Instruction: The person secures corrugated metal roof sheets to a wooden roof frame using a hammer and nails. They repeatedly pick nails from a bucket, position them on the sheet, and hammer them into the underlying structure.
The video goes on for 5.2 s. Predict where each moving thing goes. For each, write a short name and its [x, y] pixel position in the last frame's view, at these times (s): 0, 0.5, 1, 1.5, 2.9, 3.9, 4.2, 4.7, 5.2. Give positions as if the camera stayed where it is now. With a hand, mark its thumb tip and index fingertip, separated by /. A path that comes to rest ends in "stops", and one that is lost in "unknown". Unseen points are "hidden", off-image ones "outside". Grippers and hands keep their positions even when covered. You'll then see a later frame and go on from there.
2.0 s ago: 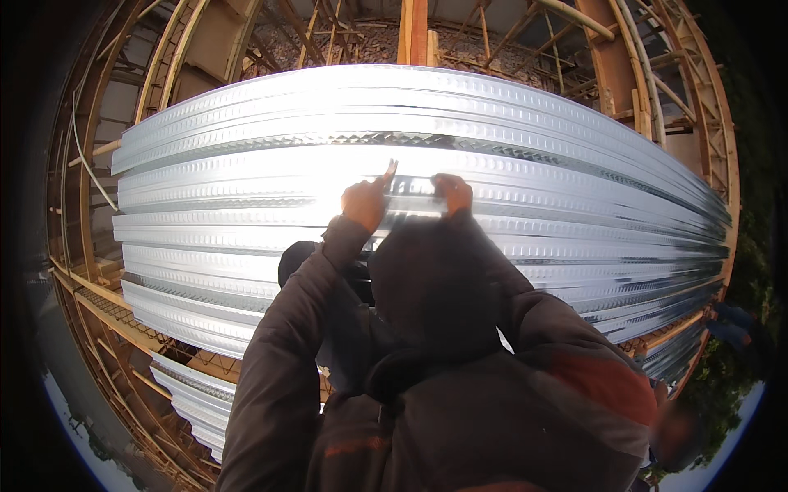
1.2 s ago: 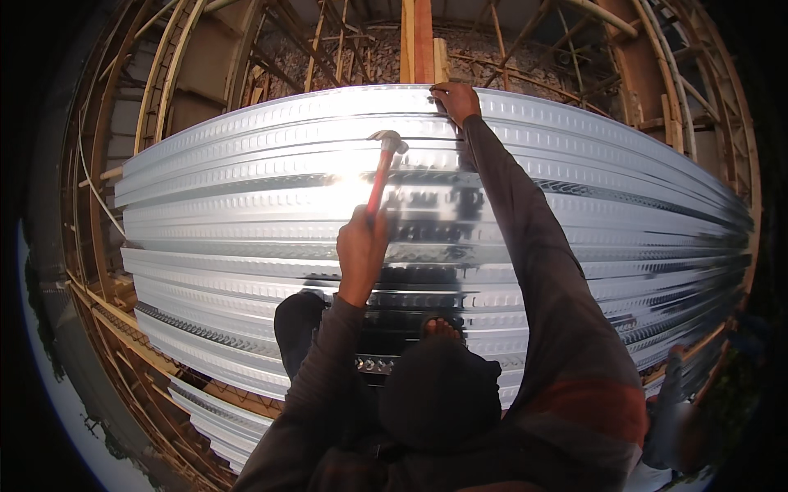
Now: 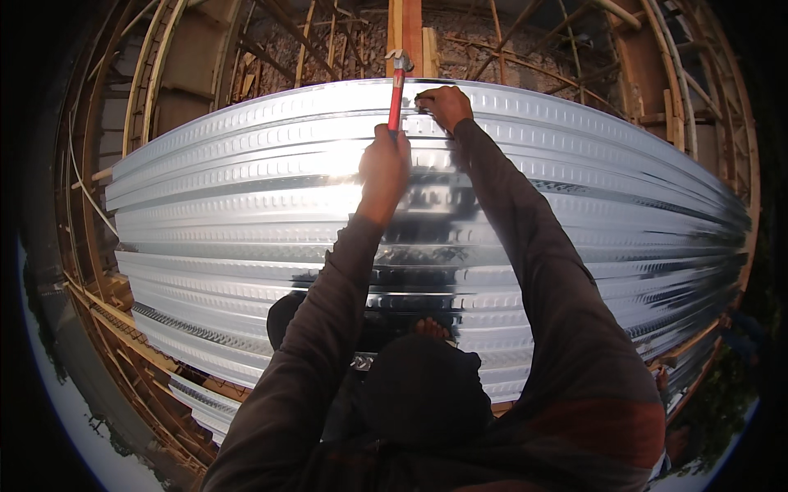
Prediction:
red-handled claw hammer: [396, 98] [404, 111] [399, 81] [398, 83] [396, 125] [380, 148] [412, 99] [408, 87] [413, 94]
left hand: [403, 140]/[393, 144] [406, 144]/[392, 142] [405, 129]/[395, 131] [400, 120]/[392, 126] [401, 156]/[393, 164] [392, 182]/[386, 186] [414, 138]/[404, 140] [416, 130]/[403, 132] [410, 119]/[397, 123]

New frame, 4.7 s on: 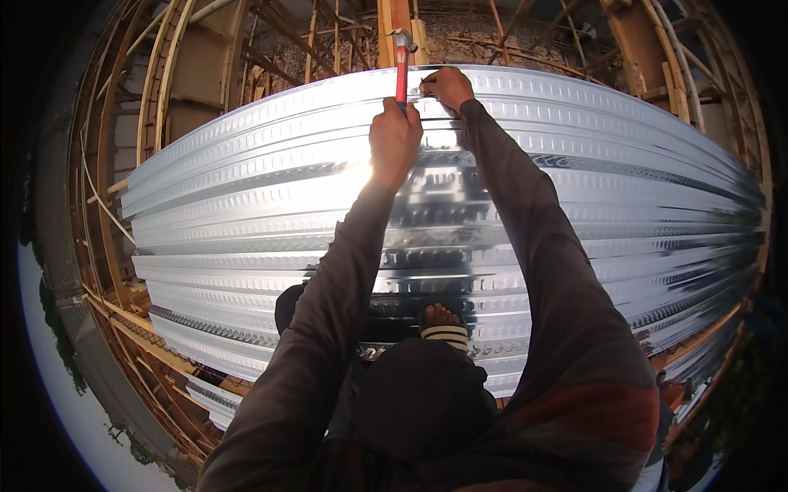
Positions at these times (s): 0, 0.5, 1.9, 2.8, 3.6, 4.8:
red-handled claw hammer: [401, 75] [406, 81] [403, 84] [408, 96] [406, 70] [406, 222]
left hand: [413, 115]/[401, 119] [406, 106]/[394, 110] [401, 105]/[390, 110] [413, 118]/[398, 119] [409, 115]/[394, 119] [422, 258]/[417, 269]
right hand: [425, 89]/[426, 91] [421, 92]/[424, 90] [473, 95]/[474, 92] [470, 96]/[470, 91] [475, 93]/[476, 88] [434, 271]/[432, 233]

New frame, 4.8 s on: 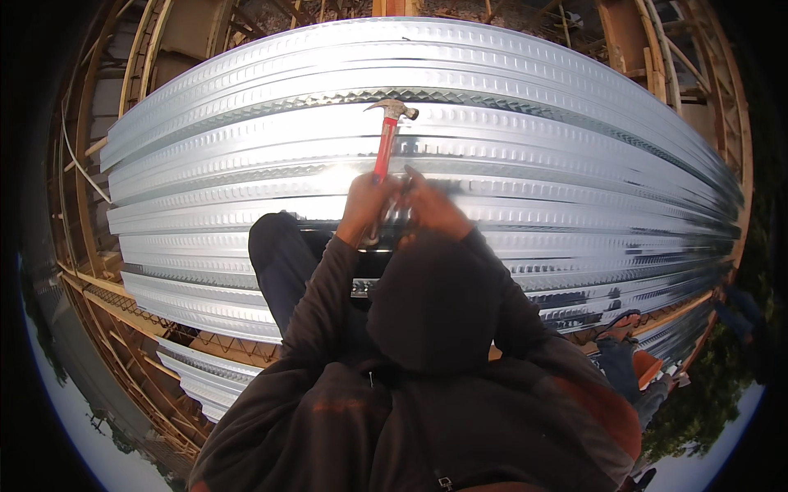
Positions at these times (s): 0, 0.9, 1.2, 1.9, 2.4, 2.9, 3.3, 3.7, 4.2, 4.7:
red-handled claw hammer: [385, 148] [373, 141] [376, 140] [396, 149] [397, 162] [396, 145] [387, 144] [395, 164] [393, 130] [398, 161]
left hand: [399, 182]/[394, 194] [400, 156]/[398, 165] [396, 163]/[390, 178] [401, 189]/[390, 183] [400, 188]/[388, 191] [400, 187]/[387, 191] [397, 177]/[385, 185] [398, 190]/[386, 198] [402, 173]/[388, 181] [400, 182]/[386, 188]
right hand: [410, 198]/[409, 162] [420, 147]/[419, 144] [416, 154]/[415, 153] [414, 156]/[413, 153] [411, 156]/[413, 152] [411, 154]/[411, 152] [409, 159]/[409, 157] [411, 159]/[414, 154] [415, 158]/[416, 153] [479, 150]/[478, 143]

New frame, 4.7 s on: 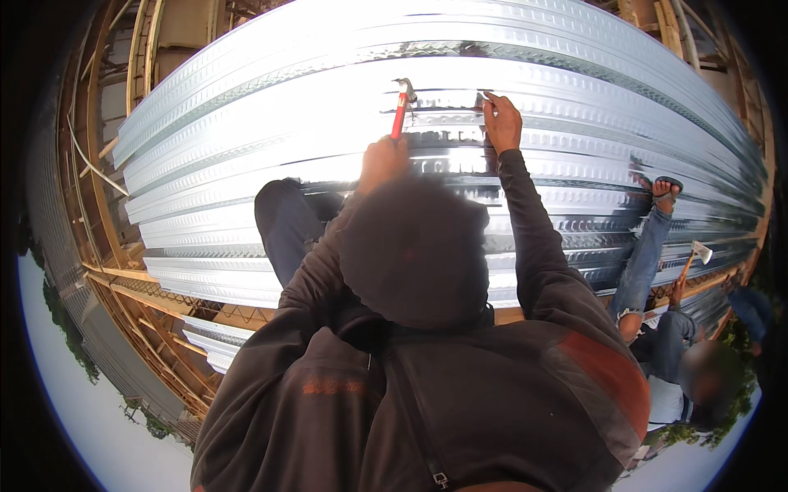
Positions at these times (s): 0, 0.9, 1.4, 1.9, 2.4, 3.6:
red-handled claw hammer: [400, 116] [359, 97] [401, 123] [369, 107] [402, 114] [365, 103]
left hand: [403, 136]/[390, 143] [394, 128]/[381, 135] [397, 146]/[385, 150] [393, 135]/[388, 145] [403, 137]/[390, 139] [367, 128]/[357, 144]
right hand: [486, 101]/[486, 94] [490, 97]/[492, 91] [492, 104]/[493, 89] [504, 97]/[507, 78] [497, 92]/[500, 73] [512, 100]/[512, 93]

